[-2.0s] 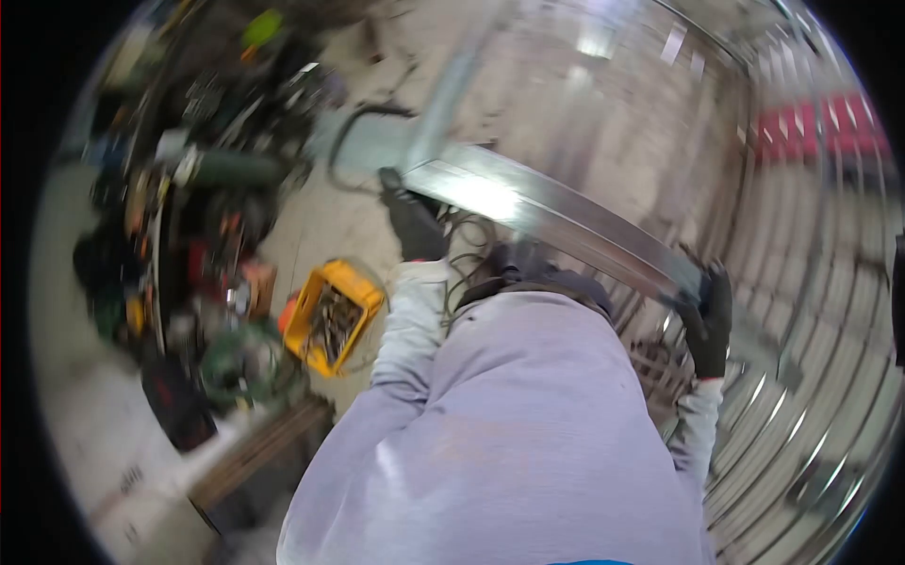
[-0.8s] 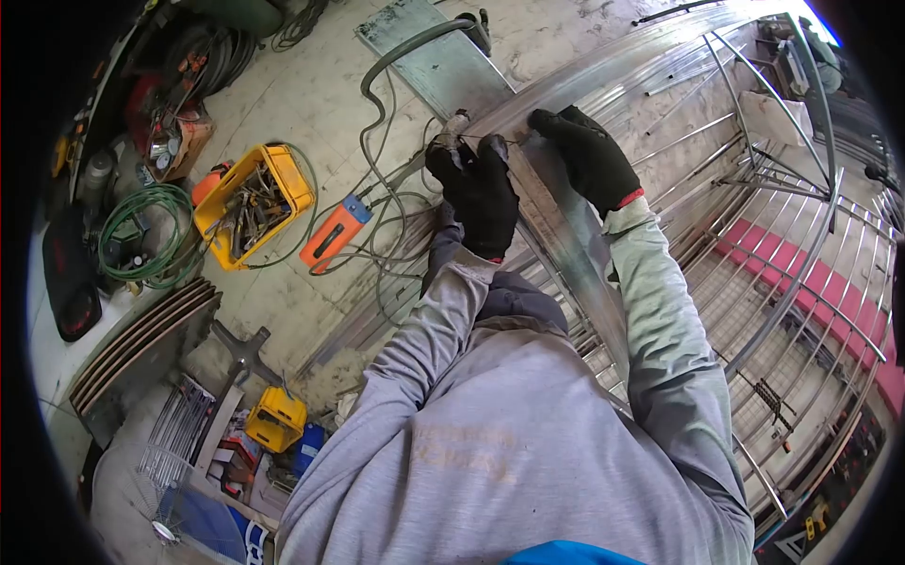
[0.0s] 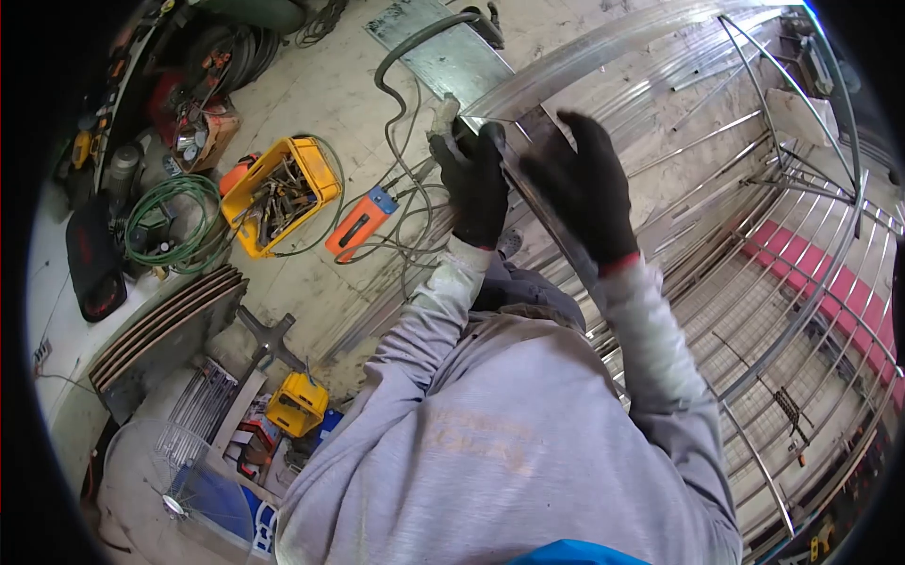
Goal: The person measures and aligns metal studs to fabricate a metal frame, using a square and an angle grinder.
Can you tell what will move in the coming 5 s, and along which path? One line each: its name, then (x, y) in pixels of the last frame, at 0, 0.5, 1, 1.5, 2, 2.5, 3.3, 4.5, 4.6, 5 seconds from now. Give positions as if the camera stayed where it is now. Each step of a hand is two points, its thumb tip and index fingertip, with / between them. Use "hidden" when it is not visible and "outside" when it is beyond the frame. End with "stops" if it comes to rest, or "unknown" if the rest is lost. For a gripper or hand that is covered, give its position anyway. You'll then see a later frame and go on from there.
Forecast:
short galvanized metal tube: (563, 243) (547, 205) (544, 192) (560, 223) (561, 227) (541, 190) (580, 246) (571, 228) (581, 240) (581, 243)
long galvanized metal tube: (608, 42) (603, 43) (604, 43) (610, 40) (596, 48) (606, 41) (611, 37) (583, 48) (576, 54) (588, 50)
left hand: (496, 132)/(458, 107) (495, 132)/(451, 106) (482, 121)/(454, 99) (488, 119)/(465, 103) (490, 123)/(466, 106) (487, 113)/(464, 100) (484, 113)/(470, 98) (456, 111)/(434, 91) (482, 107)/(451, 81) (484, 104)/(468, 80)
right hand: (530, 161)/(561, 118) (534, 201)/(548, 147) (529, 182)/(557, 134) (538, 101)/(533, 109) (534, 105)/(533, 106) (535, 205)/(551, 155) (526, 108)/(503, 58) (592, 304)/(624, 267) stops

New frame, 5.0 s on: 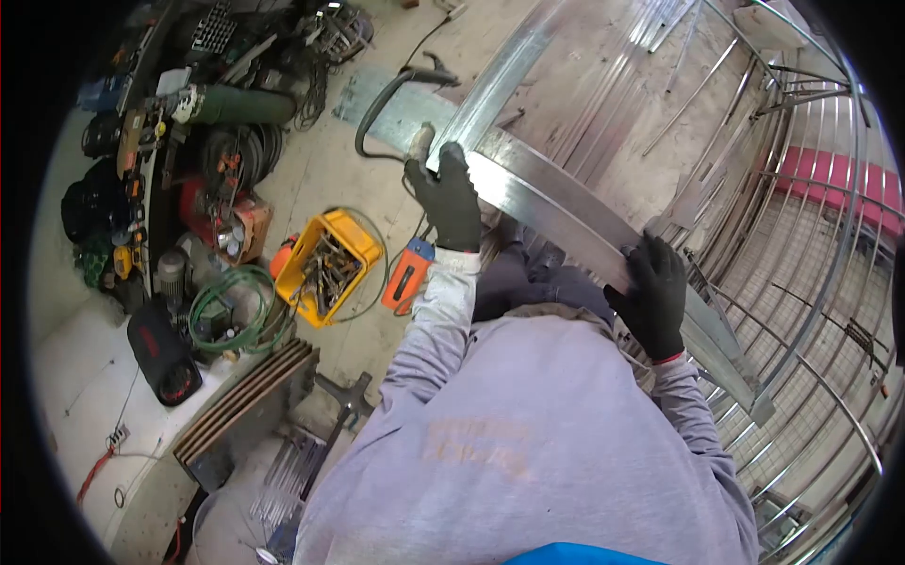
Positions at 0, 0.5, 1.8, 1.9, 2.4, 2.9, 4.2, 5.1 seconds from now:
short galvanized metal tube: (580, 240) (601, 255) (628, 272) (625, 268) (615, 245) (616, 264) (602, 253) (688, 302)
long galvanized metal tube: (516, 61) (524, 55) (520, 68) (520, 68) (520, 68) (510, 82) outside outside
left hand: (448, 147)/(430, 131) (448, 148)/(432, 133) (542, 241)/(568, 196) (537, 241)/(553, 204) (421, 151)/(426, 135) (458, 146)/(448, 132) (494, 129)/(478, 88) (655, 251)/(647, 229)
right hand: (617, 290)/(631, 252) (669, 337)/(701, 308) (698, 357)/(725, 341) (700, 359)/(726, 342) (696, 359)/(723, 342) (698, 361)/(721, 342) (686, 303)/(727, 283) (631, 487)/(638, 496)

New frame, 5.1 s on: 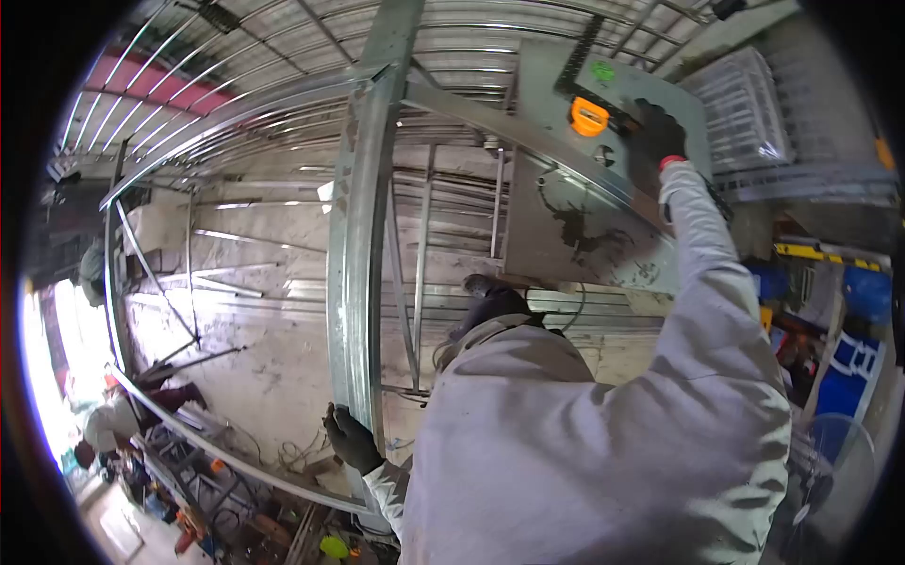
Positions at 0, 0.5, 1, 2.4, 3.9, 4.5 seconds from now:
black L-shaped framing square: (568, 82) (567, 79) (664, 41) outside (317, 495) (346, 499)
short galvanized metal tube: (365, 254) (360, 271) (366, 309) (350, 546) (365, 472) (361, 467)
long galvanized metal tube: (212, 449) (212, 449) (212, 449) (212, 449) (295, 480) (303, 480)
left hand: (336, 413)/(334, 408) (337, 414)/(332, 409) (336, 413)/(326, 411) (266, 546)/(247, 542) (375, 518)/(384, 518) (372, 516)/(377, 514)
right hand: (629, 126)/(637, 100) (625, 124)/(625, 106) (679, 65)/(682, 57) (140, 465)/(134, 452) (283, 469)/(289, 465) (308, 481)/(320, 475)

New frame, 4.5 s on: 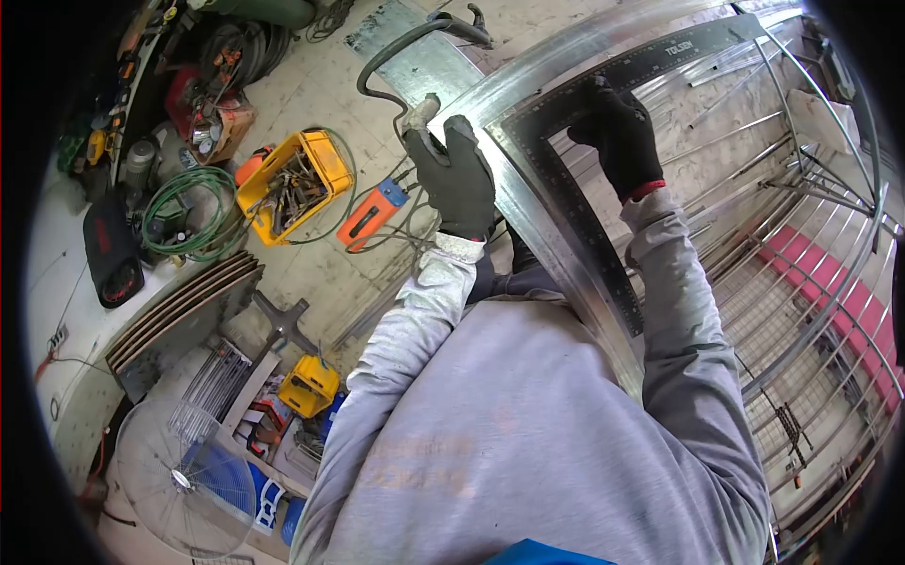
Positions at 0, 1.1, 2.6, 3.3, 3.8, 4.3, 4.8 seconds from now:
black L-shaped framing square: (526, 127) (522, 122) (679, 373) (679, 369) (713, 395) hidden hidden
short galvanized metal tube: (554, 249) (557, 257) (560, 276) (559, 279) (562, 284) (531, 244) (529, 239)
long galvanized metal tube: (594, 38) (611, 28) (759, 63) (759, 63) (759, 63) (600, 15) (589, 17)
left hand: (451, 120)/(436, 106) (454, 121)/(433, 103) (420, 110)/(413, 104) (416, 110)/(404, 103) (439, 121)/(428, 106) (431, 119)/(417, 103) (428, 119)/(413, 103)
right hand: (601, 82)/(581, 96) (578, 81)/(567, 99) (701, 377)/(694, 371) (703, 372)/(697, 367) (764, 265)/(763, 260) outside outside

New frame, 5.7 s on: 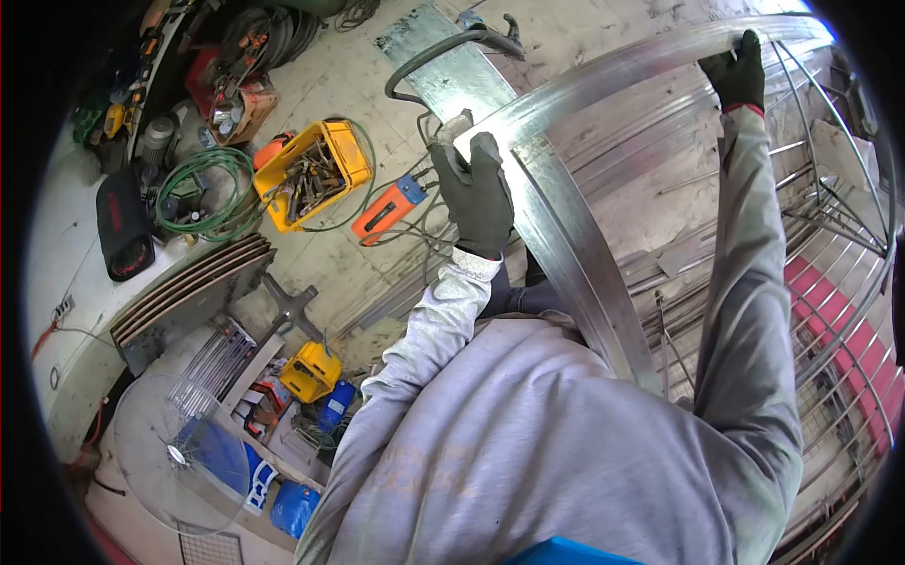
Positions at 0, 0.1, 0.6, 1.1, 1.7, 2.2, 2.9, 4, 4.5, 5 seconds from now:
black L-shaped framing square: hidden hidden hidden hidden hidden hidden hidden (687, 397) (732, 340) (610, 172)
short galvanized metal tube: (566, 274) (562, 272) (562, 278) (570, 286) (562, 284) (562, 280) (569, 282) (581, 310) (578, 295) (565, 284)
long galvanized metal tube: (651, 58) (646, 58) (631, 63) (639, 61) (642, 59) (648, 56) (646, 58) (633, 54) (629, 62) (615, 67)
left hand: (481, 141)/(471, 123) (483, 143)/(470, 122) (483, 141)/(467, 122) (478, 140)/(469, 121) (480, 144)/(455, 119) (458, 150)/(465, 122) (480, 134)/(472, 116) (470, 123)/(462, 106) (491, 138)/(474, 112) (491, 139)/(473, 113)
right hand: (734, 34)/(725, 29) (720, 34)/(705, 32) (675, 29)/(673, 20) (664, 33)/(669, 20) (677, 31)/(706, 46) (528, 116)/(519, 85) (534, 119)/(529, 87) (694, 403)/(699, 394) (760, 337)/(780, 322) (666, 135)/(664, 120)

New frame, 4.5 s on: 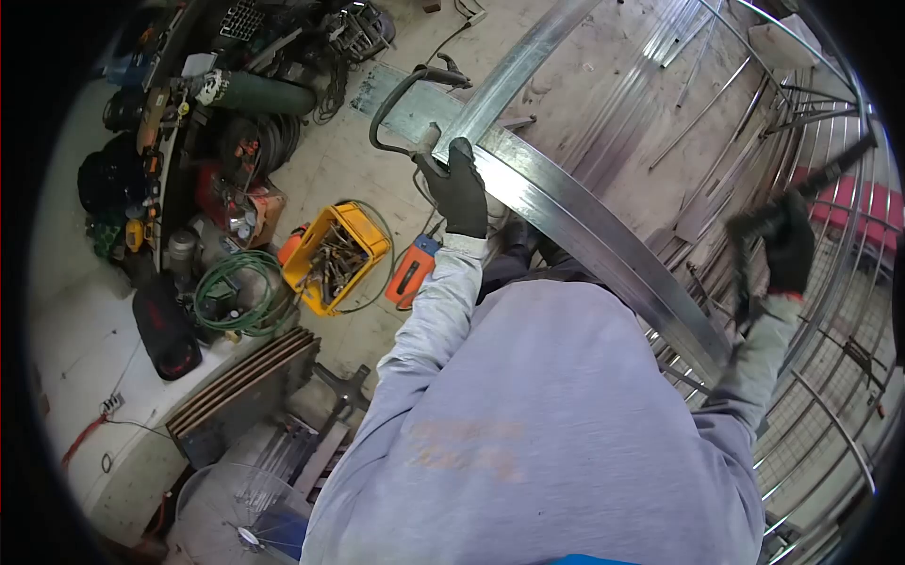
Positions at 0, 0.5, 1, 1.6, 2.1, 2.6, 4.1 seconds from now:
black L-shaped framing square: (747, 223) (560, 126) (524, 133) (508, 138) (507, 135) stops
short galvanized metal tube: (587, 247) (570, 240) (575, 238) (569, 238) (567, 238) (556, 228) (558, 232)
long galvanized metal tube: (537, 42) (530, 52) (505, 79) (515, 70) (534, 45) (554, 23) (552, 29)
right hand: (776, 216)/(785, 191) (590, 79)/(585, 71) (561, 82)/(551, 85) (541, 89)/(533, 93) (545, 74)/(540, 75) stops

